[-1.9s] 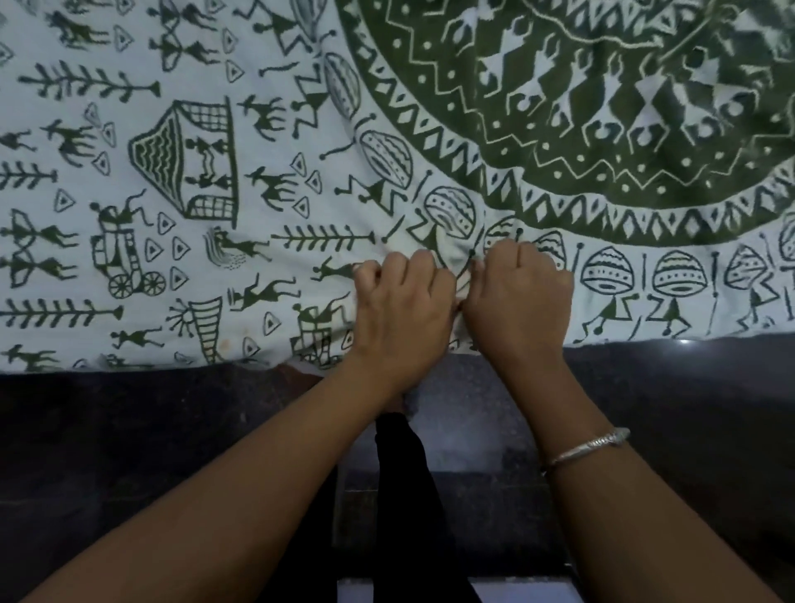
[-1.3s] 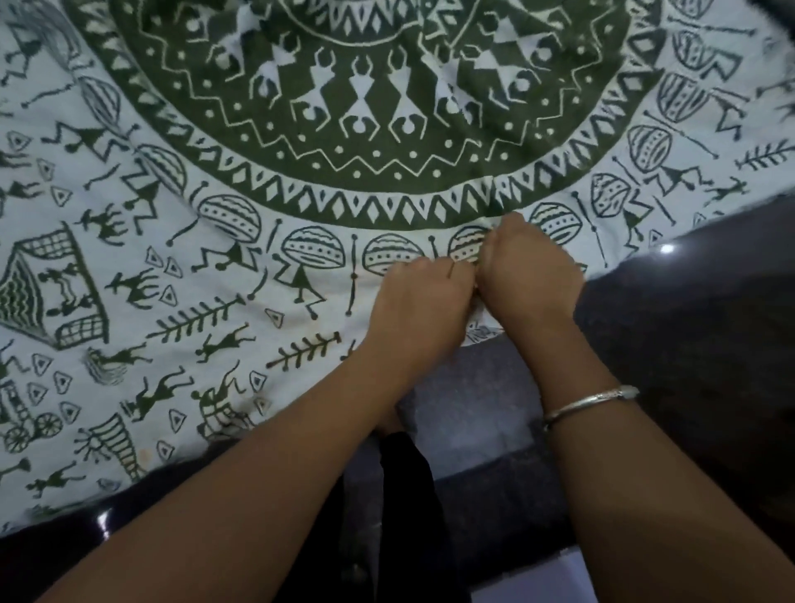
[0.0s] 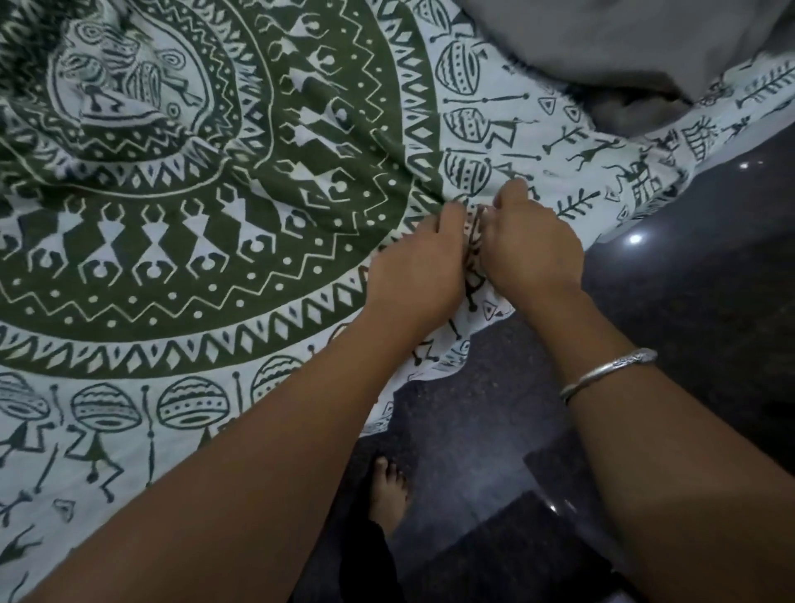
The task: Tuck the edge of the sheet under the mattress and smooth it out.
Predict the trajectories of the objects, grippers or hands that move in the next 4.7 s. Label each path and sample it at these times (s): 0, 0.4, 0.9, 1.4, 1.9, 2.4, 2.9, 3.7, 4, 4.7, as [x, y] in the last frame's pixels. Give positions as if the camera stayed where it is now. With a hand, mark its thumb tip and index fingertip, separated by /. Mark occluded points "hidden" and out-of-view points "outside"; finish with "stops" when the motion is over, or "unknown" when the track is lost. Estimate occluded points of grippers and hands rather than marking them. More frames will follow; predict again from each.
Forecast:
green and white patterned bedsheet: [236, 211] [280, 173] [328, 105] [380, 90] outside outside outside outside outside outside
folded grey-brown blanket: [621, 44] [621, 44] [621, 44] [621, 44] outside outside [522, 24] stops
left hand: [453, 240]/[456, 204] [513, 194]/[503, 190] [559, 128]/[563, 102] [592, 122]/[593, 103] outside outside outside outside outside outside
right hand: [487, 202]/[504, 198] [553, 173]/[562, 164] [594, 133]/[597, 117] [613, 130]/[607, 110] outside outside outside outside outside outside

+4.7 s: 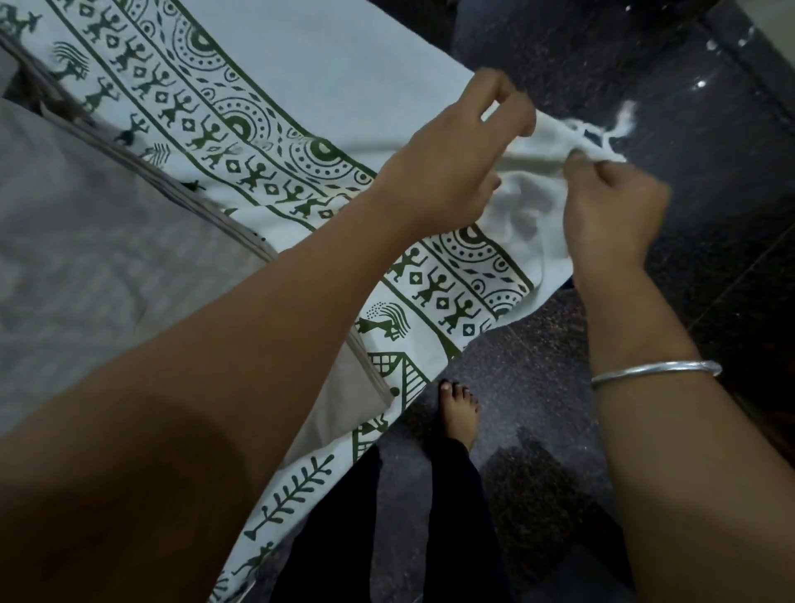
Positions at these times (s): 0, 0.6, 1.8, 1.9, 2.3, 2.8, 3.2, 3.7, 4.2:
green and white patterned bedsheet: [298, 112] [307, 153] [361, 187] [364, 192] [365, 196] [342, 194] [324, 184] [278, 134] [214, 84]
left hand: [496, 174]/[516, 127] [500, 285]/[483, 252] [523, 279]/[528, 240] [517, 279]/[536, 227] [520, 276]/[554, 220] [518, 258]/[522, 227] [487, 259]/[497, 222] [382, 232]/[377, 179] [290, 201]/[281, 149]
right hand: [568, 155]/[569, 179] [527, 254]/[537, 235] [559, 246]/[550, 268] [552, 237]/[533, 254] [606, 235]/[632, 242] [539, 262]/[538, 238] [504, 248]/[504, 211] [392, 220]/[380, 170] [310, 201]/[293, 173]

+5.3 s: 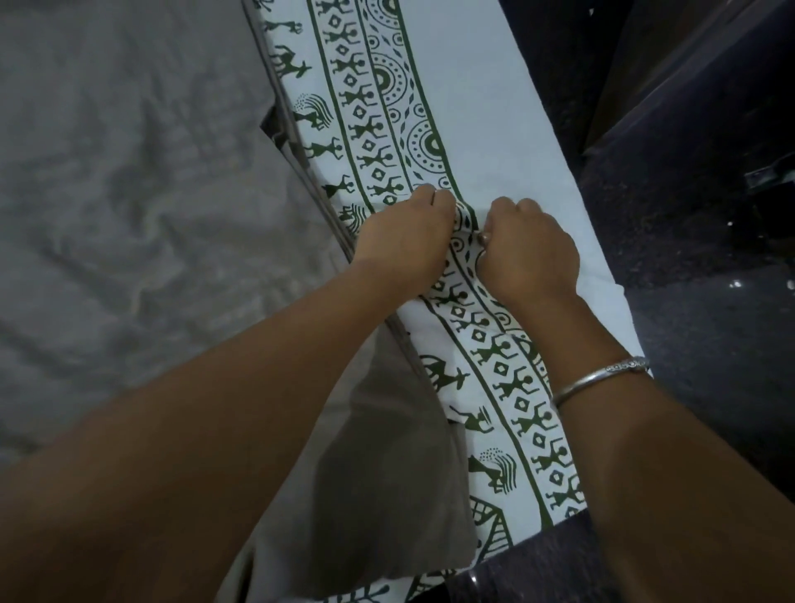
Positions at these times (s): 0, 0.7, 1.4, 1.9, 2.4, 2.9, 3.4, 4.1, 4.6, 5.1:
green and white patterned bedsheet: [422, 149] [393, 50] [416, 90] [406, 115] outside outside outside outside outside outside
left hand: [422, 227]/[434, 212] [385, 123]/[388, 114] [362, 14]/[368, 3] [371, 29]/outside outside outside outside outside outside outside
right hand: [495, 236]/[494, 220] [457, 125]/[453, 114] [439, 7]/outside [384, 41]/outside [30, 245]/[6, 184] outside outside outside outside outside

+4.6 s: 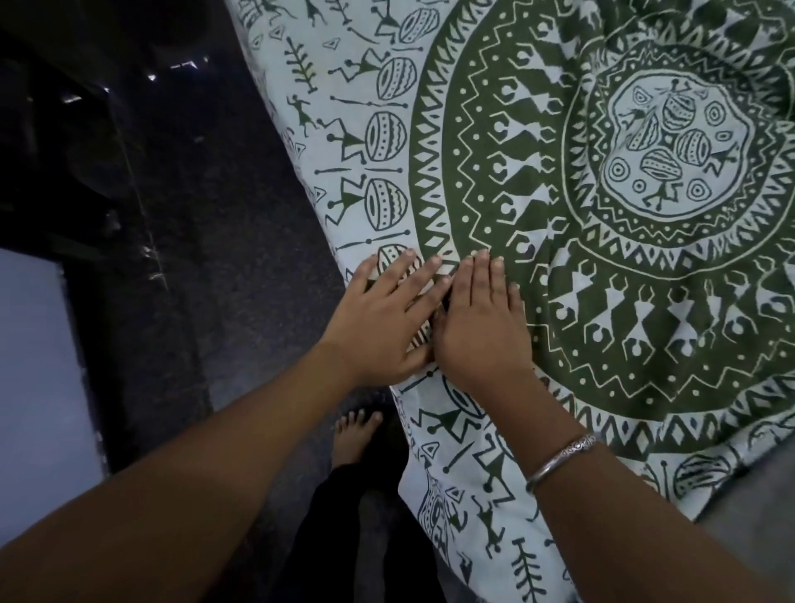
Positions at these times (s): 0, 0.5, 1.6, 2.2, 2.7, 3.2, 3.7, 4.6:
green and white patterned bedsheet: [584, 224] [577, 137] outside outside outside outside outside outside
left hand: [434, 336]/[438, 278] [426, 202]/[437, 162] outside outside outside outside outside outside
right hand: [441, 301]/[473, 253] [427, 223]/[451, 174] outside outside outside outside outside outside

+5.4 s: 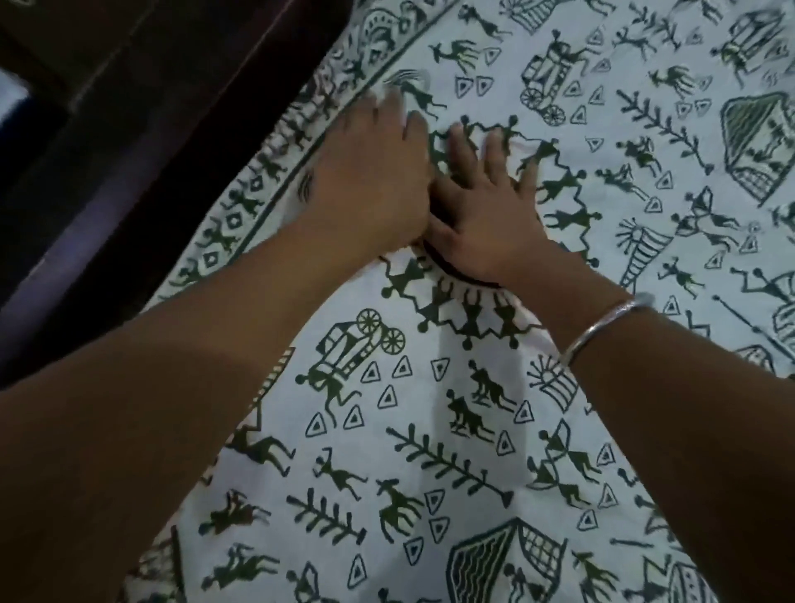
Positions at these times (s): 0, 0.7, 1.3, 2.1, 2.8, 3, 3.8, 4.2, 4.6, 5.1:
green and white patterned bedsheet: [509, 323] [536, 310] [533, 261] [512, 224] [507, 237] [508, 237] [564, 237] [566, 232] [567, 233] outside
left hand: [427, 165]/[413, 97] [596, 191]/[623, 118] [570, 80]/outside outside outside outside [442, 145]/[401, 46] [415, 136]/[372, 39] [394, 204]/[376, 115] [454, 283]/[477, 157]
right hand: [410, 207]/[416, 143] [597, 207]/[650, 153] [589, 81]/[653, 35] [515, 50]/outside [511, 57]/outside [518, 59]/outside [431, 189]/[462, 107] [419, 197]/[453, 118] [387, 217]/[411, 134] [470, 252]/[513, 141]

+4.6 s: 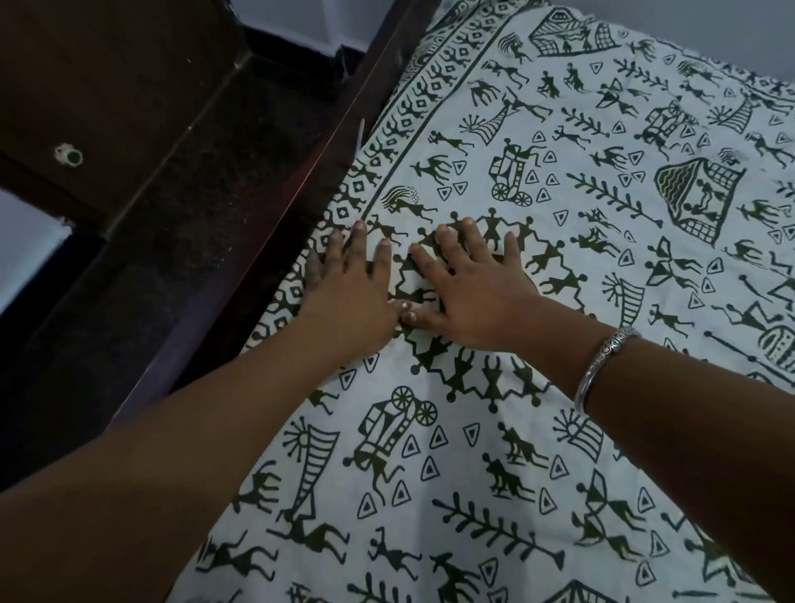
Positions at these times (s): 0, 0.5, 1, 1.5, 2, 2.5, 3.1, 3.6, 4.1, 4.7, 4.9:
green and white patterned bedsheet: [559, 286] outside stops
left hand: [408, 293]/[384, 226] [473, 357]/[473, 253] outside unknown
right hand: [405, 306]/[414, 236] [481, 329]/[500, 237] outside unknown

